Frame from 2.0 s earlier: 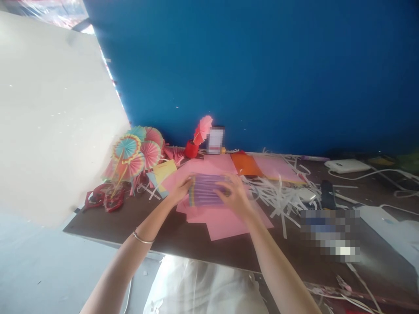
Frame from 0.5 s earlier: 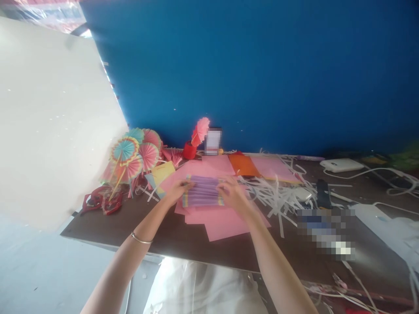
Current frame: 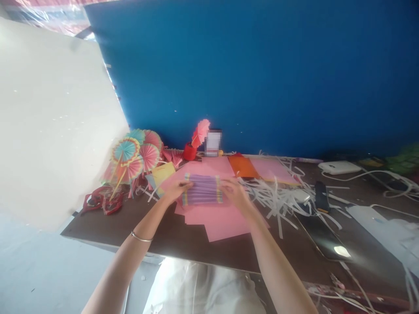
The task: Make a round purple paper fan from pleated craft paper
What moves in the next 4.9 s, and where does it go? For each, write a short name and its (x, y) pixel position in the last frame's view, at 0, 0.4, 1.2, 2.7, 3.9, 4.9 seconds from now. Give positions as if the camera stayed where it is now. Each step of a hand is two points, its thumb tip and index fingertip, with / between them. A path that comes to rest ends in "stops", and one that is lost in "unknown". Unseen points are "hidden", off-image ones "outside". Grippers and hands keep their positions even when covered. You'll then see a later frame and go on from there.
purple pleated paper: (203, 190) (204, 193) (203, 192) (207, 175) (195, 184) (197, 182)
left hand: (193, 185)/(193, 184) (196, 188)/(197, 187) (196, 189)/(195, 182) (197, 183)/(194, 183) (191, 178)/(190, 175) (181, 175)/(178, 168)
right hand: (221, 184)/(218, 188) (207, 203)/(210, 176) (210, 198)/(205, 191) (219, 186)/(215, 184) (202, 193)/(202, 194) (209, 187)/(211, 185)

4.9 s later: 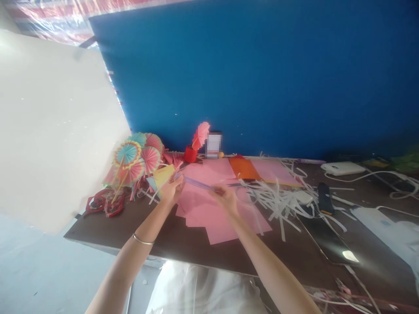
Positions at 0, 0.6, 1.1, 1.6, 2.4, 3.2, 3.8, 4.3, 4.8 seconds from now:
purple pleated paper: (198, 184) (198, 183) (194, 186) (195, 187) (194, 188) (195, 185) (194, 189) (196, 204) (196, 203)
left hand: (182, 177)/(178, 170) (192, 182)/(194, 185) (190, 180)/(190, 179) (191, 180)/(189, 178) (184, 176)/(183, 176) (180, 173)/(183, 172) (181, 174)/(180, 173) (191, 183)/(191, 184) (192, 186)/(195, 187)
right hand: (209, 189)/(211, 187) (213, 196)/(206, 194) (205, 201)/(201, 193) (201, 195)/(201, 193) (203, 197)/(200, 192) (203, 194)/(203, 192) (205, 198)/(203, 190) (203, 202)/(198, 192) (200, 208)/(193, 207)

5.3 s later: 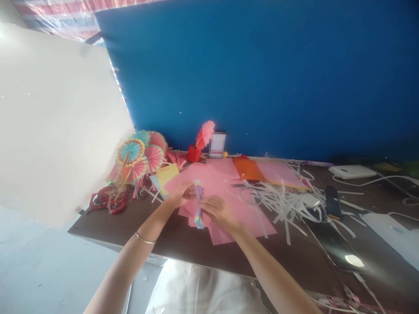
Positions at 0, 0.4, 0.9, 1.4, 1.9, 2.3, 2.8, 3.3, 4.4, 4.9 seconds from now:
purple pleated paper: (199, 204) (199, 208) (202, 198) (204, 195) (206, 194) (205, 194) (206, 190) (207, 188) (206, 190) (206, 191)
left hand: (195, 180)/(200, 185) (199, 187)/(202, 188) (199, 186)/(202, 187) (198, 185)/(203, 186) (205, 212)/(206, 183) (205, 204)/(207, 188) (199, 188)/(200, 181) (202, 188)/(200, 183) (202, 192)/(202, 183) (203, 194)/(200, 185)
right hand: (202, 209)/(197, 208) (201, 208)/(196, 206) (205, 200)/(206, 203) (206, 199)/(209, 201) (208, 198)/(212, 202) (208, 200)/(211, 201) (211, 196)/(211, 198) stops

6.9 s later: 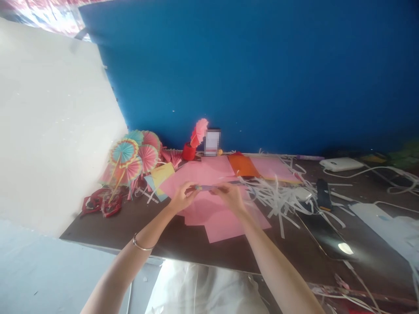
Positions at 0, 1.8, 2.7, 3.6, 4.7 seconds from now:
purple pleated paper: (205, 188) (204, 186) (202, 196) (206, 196) (213, 190)
left hand: (200, 190)/(200, 184) (198, 186)/(194, 176) (195, 184)/(189, 175) (198, 187)/(192, 177) (188, 215)/(189, 212)
right hand: (212, 187)/(212, 188) (208, 187)/(208, 179) (215, 189)/(213, 182) (205, 194)/(204, 190) (246, 175)/(249, 170)

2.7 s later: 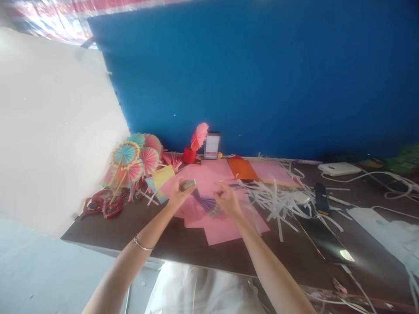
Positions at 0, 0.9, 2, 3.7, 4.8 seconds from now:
purple pleated paper: (202, 199) (205, 199) (212, 194) stops
left hand: (194, 187)/(188, 177) (198, 189)/(192, 180) (187, 217)/(188, 214) (176, 205)/(181, 205) (161, 185)/(163, 188)
right hand: (215, 192)/(212, 185) (204, 197)/(203, 193) (245, 178)/(248, 174) (271, 159)/(267, 159) (236, 189)/(241, 197)

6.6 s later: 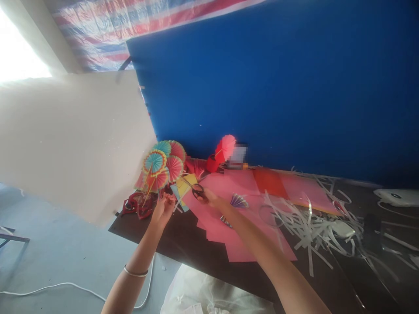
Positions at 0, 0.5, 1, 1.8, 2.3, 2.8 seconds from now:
black-handled scissors: hidden hidden (277, 206) (293, 216) stops
left hand: (168, 195)/(164, 194) (167, 194)/(164, 194) (200, 190)/(198, 188) (234, 186)/(231, 186) (224, 196)/(219, 192) unknown

